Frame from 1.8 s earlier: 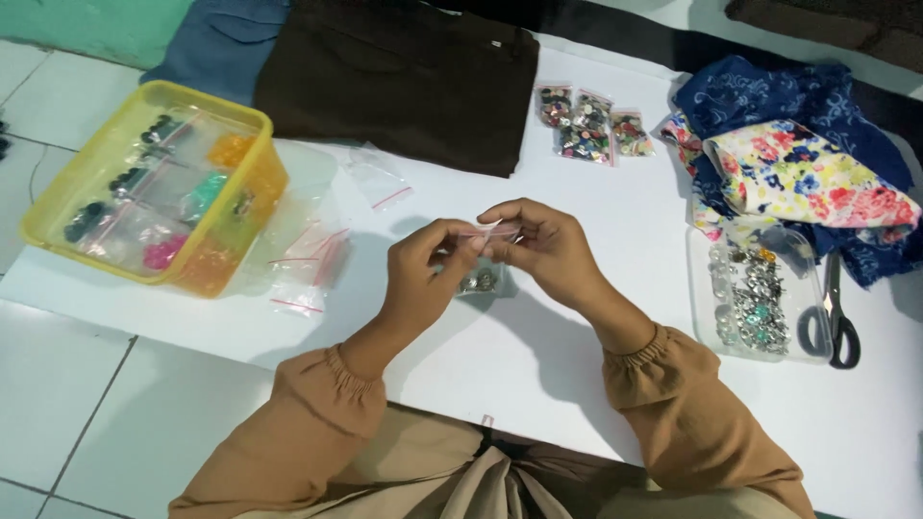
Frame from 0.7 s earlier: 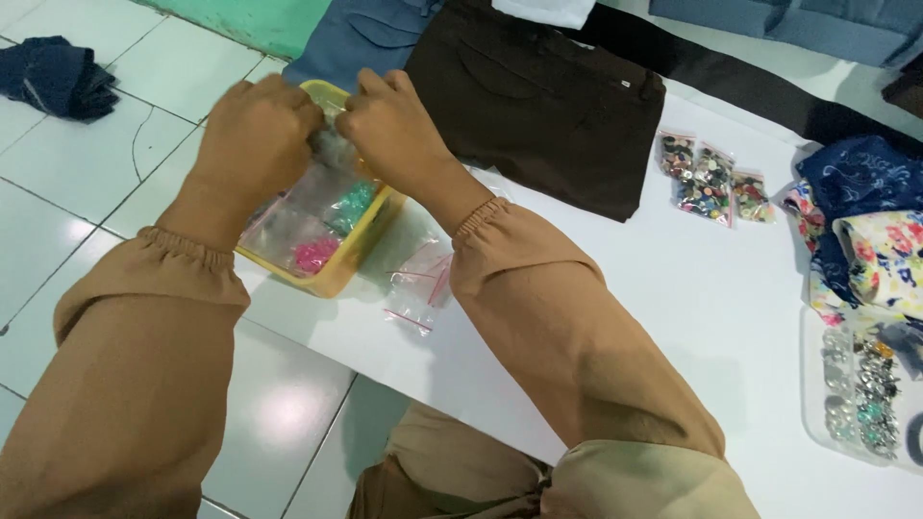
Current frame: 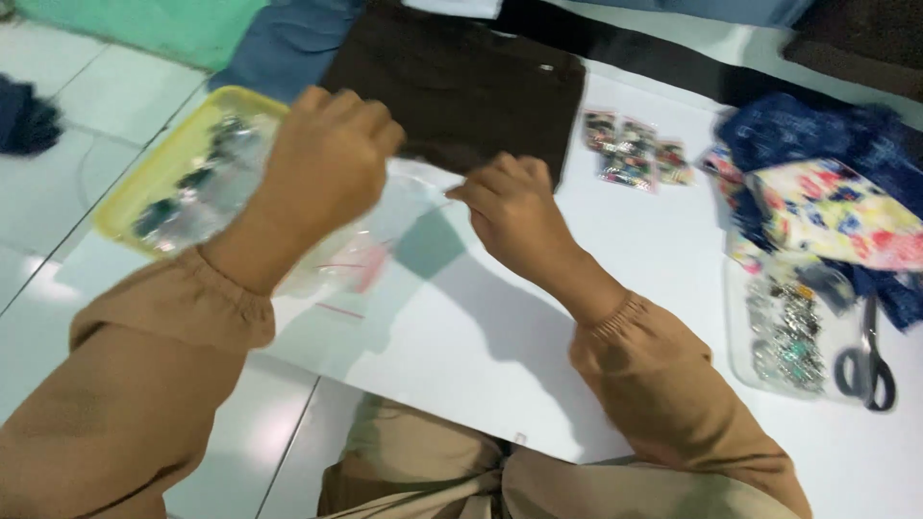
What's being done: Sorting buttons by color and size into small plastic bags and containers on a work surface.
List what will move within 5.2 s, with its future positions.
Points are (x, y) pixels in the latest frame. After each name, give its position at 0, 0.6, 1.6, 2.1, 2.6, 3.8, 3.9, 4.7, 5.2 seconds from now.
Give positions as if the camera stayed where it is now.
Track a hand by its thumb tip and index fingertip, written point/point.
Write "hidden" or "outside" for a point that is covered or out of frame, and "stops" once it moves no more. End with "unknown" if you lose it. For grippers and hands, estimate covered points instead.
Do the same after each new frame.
dark round metal button: hidden hidden hidden hidden hidden (775, 292) (775, 293) (818, 312) (699, 268)
dark round metal button: hidden hidden hidden hidden (831, 318) hidden hidden (816, 316) (694, 270)
left hand: (369, 147)/(377, 160) (740, 323)/(750, 326) (765, 314)/(767, 318) (793, 319)/(790, 318) (822, 324)/(816, 315) (797, 296)/(808, 297) (794, 297)/(805, 297) (817, 312)/(841, 308) (707, 271)/(715, 265)
right hand: (484, 196)/(450, 194) (865, 325)/(863, 307) (810, 340)/(809, 332) (819, 335)/(827, 327) (840, 317)/(853, 312) (806, 323)/(802, 315) (803, 322)/(802, 317) (839, 321)/(831, 304) (703, 281)/(701, 260)

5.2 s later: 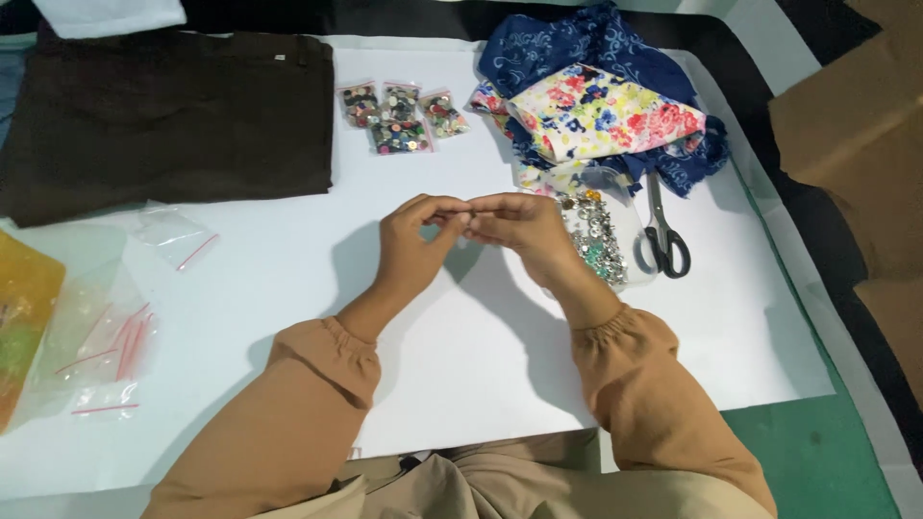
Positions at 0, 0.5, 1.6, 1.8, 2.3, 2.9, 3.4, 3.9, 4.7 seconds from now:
dark round metal button: (463, 215) (394, 218) stops
dark round metal button: (472, 216) (407, 214) stops
dark round metal button: hidden hidden hidden hidden hidden (504, 201) (394, 223) stops
left hand: (467, 216)/(469, 208) (383, 217)/(390, 212) (540, 222)/(543, 218) (565, 206)/(568, 205) (554, 206)/(558, 207) (498, 204)/(500, 205) (384, 225)/(383, 226) (388, 227)/(389, 226) (473, 255)/(490, 256)
right hand: (471, 225)/(470, 205) (413, 217)/(408, 208) (582, 197)/(572, 189) (586, 206)/(575, 192) (580, 212)/(574, 204) (593, 179)/(588, 179) (430, 225)/(427, 222) (421, 219)/(415, 214) (593, 194)/(587, 183)

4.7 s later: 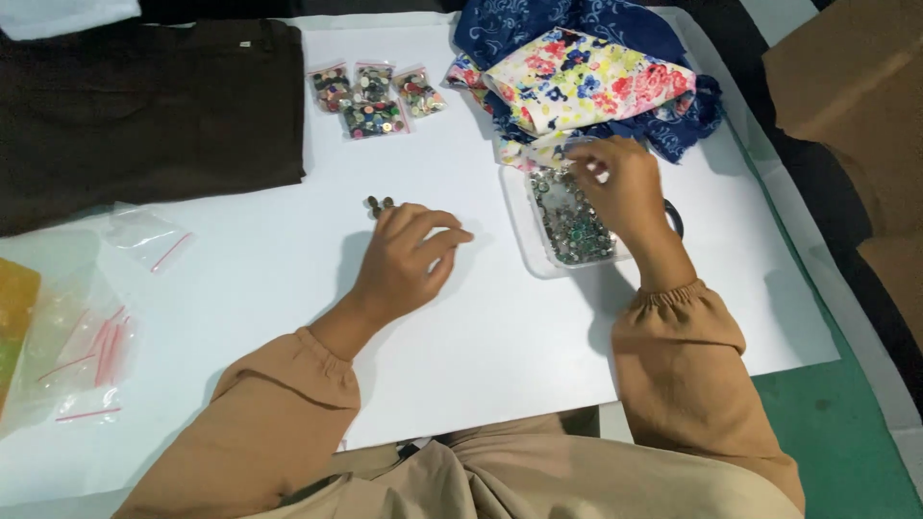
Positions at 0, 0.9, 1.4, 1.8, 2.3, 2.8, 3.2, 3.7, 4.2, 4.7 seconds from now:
dark round metal button: hidden hidden hidden (554, 176) (411, 215) (377, 219) stops
dark round metal button: hidden hidden hidden hidden (444, 221) (393, 215) stops
left hand: (448, 243)/(465, 243) (535, 197)/(541, 197) (533, 195)/(541, 196) (547, 177)/(556, 176) (405, 218)/(412, 209) (364, 228)/(367, 215) (354, 218)/(352, 210) (468, 210)/(472, 197) (550, 182)/(558, 188) (548, 177)/(555, 186)
right hand: (575, 170)/(567, 159) (574, 183)/(573, 179) (574, 185)/(569, 182) (577, 172)/(571, 169) (449, 220)/(446, 224) (401, 213)/(395, 209) (412, 206)/(401, 198) (607, 159)/(599, 154) (621, 187)/(614, 193) (616, 188)/(614, 193)

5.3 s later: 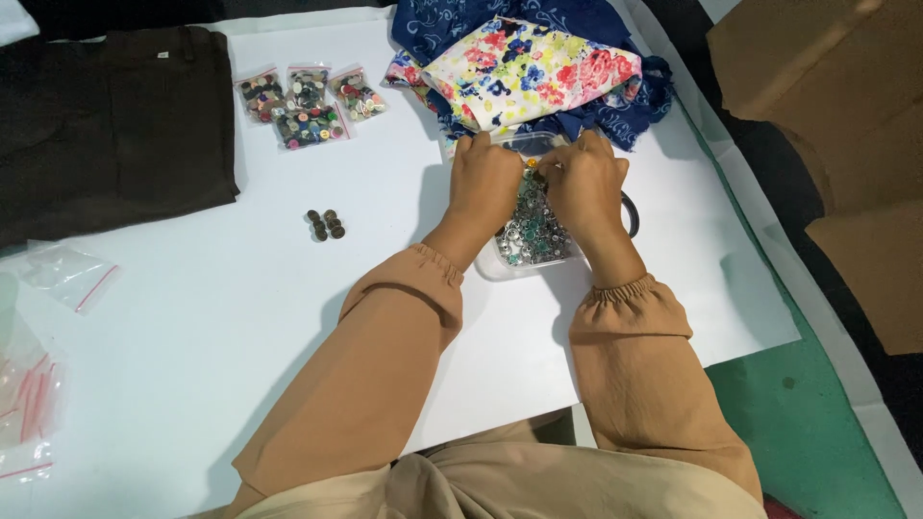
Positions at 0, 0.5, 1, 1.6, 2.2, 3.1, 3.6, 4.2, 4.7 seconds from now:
small clear zip bag with red seal: (75, 278) (75, 278) (75, 278) (75, 278) (75, 278) (41, 299) (62, 289) (203, 231) (221, 241)
dark round metal button: hidden (454, 188) (310, 250) stops
left hand: (499, 177)/(504, 185) (449, 188)/(452, 177) (296, 251)/(298, 245) (301, 255)/(292, 245) (79, 299)/(66, 275) (29, 298)/(26, 292) (106, 300)/(31, 260) (229, 219)/(230, 215) (237, 230)/(224, 235)
right hand: (553, 170)/(546, 173) (500, 160)/(494, 167) (351, 242)/(346, 241) (342, 236)/(332, 228) (155, 318)/(137, 319) (71, 282)/(66, 279) (104, 273)/(74, 265) (243, 213)/(203, 193) (237, 236)/(226, 229)

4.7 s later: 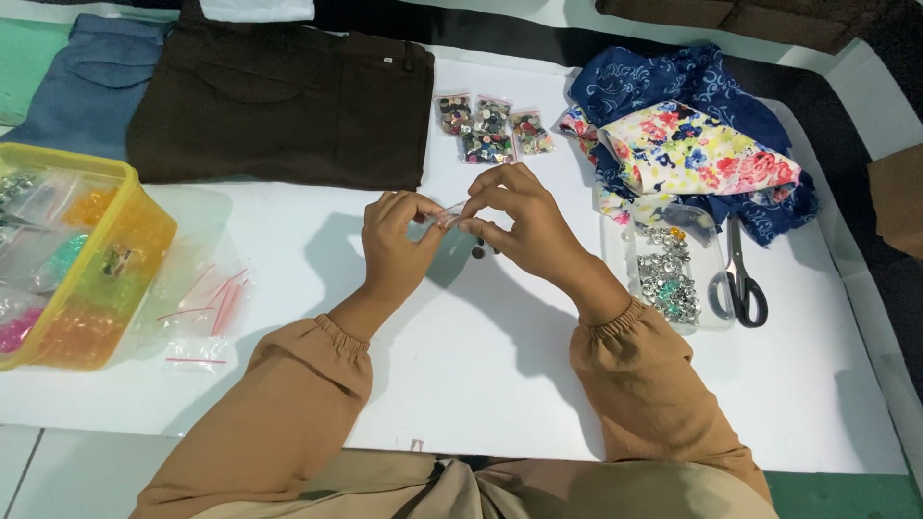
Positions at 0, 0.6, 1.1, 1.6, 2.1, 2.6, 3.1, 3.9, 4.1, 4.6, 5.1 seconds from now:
dark round metal button: (490, 225) (490, 225) (490, 225) (490, 225) (490, 225) (490, 225) (490, 225) (490, 225) (487, 227) (488, 220) (461, 212)
dark round metal button: (496, 251) (496, 251) (496, 251) (496, 251) (496, 251) (499, 256) (464, 209) hidden hidden hidden hidden
left hand: (445, 215)/(441, 216) (444, 220)/(443, 221) (469, 240)/(451, 222) (464, 235)/(455, 203) (464, 232)/(448, 196) (462, 233)/(446, 198) (478, 242)/(451, 196) (473, 234)/(440, 190) (472, 235)/(440, 192) (472, 238)/(441, 191) (477, 246)/(448, 193)
right hand: (465, 220)/(463, 213) (467, 214)/(466, 210) (467, 236)/(458, 223) (467, 217)/(466, 206) (500, 250)/(490, 233) (500, 259)/(498, 251) (466, 205)/(472, 191) (496, 231)/(492, 211) (495, 239)/(491, 216) (494, 228)/(490, 216) (457, 215)/(459, 195)

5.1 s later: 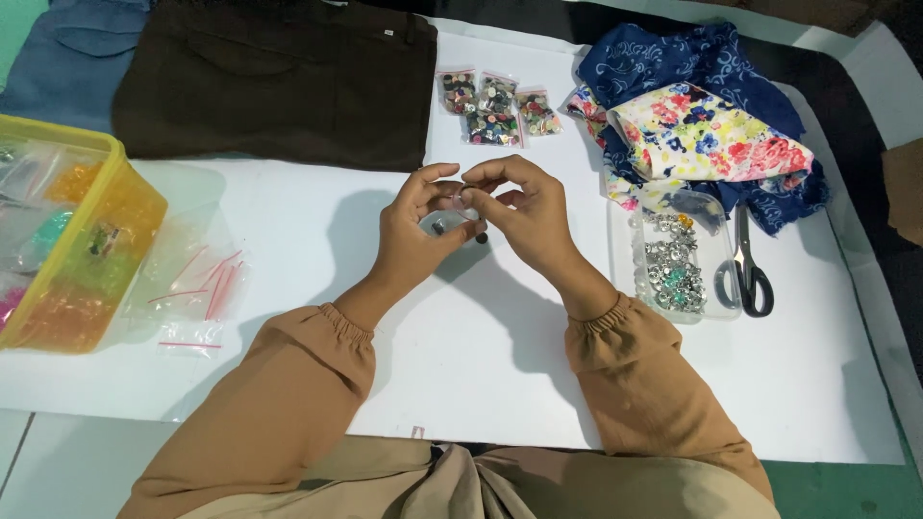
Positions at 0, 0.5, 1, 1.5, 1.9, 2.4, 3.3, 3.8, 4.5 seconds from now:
dark round metal button: (480, 206) (480, 206) (482, 210) (489, 186) (467, 191) hidden hidden hidden hidden
dark round metal button: (482, 238) (482, 238) (482, 238) (482, 238) (482, 238) (482, 238) (479, 238) (488, 205) (476, 197)
right hand: (463, 196)/(465, 176) (498, 198)/(478, 187) (496, 211)/(482, 202) (496, 192)/(485, 178) (475, 184)/(462, 170) (494, 199)/(478, 189) (487, 249)/(477, 233) (494, 212)/(489, 197) (478, 203)/(474, 182)

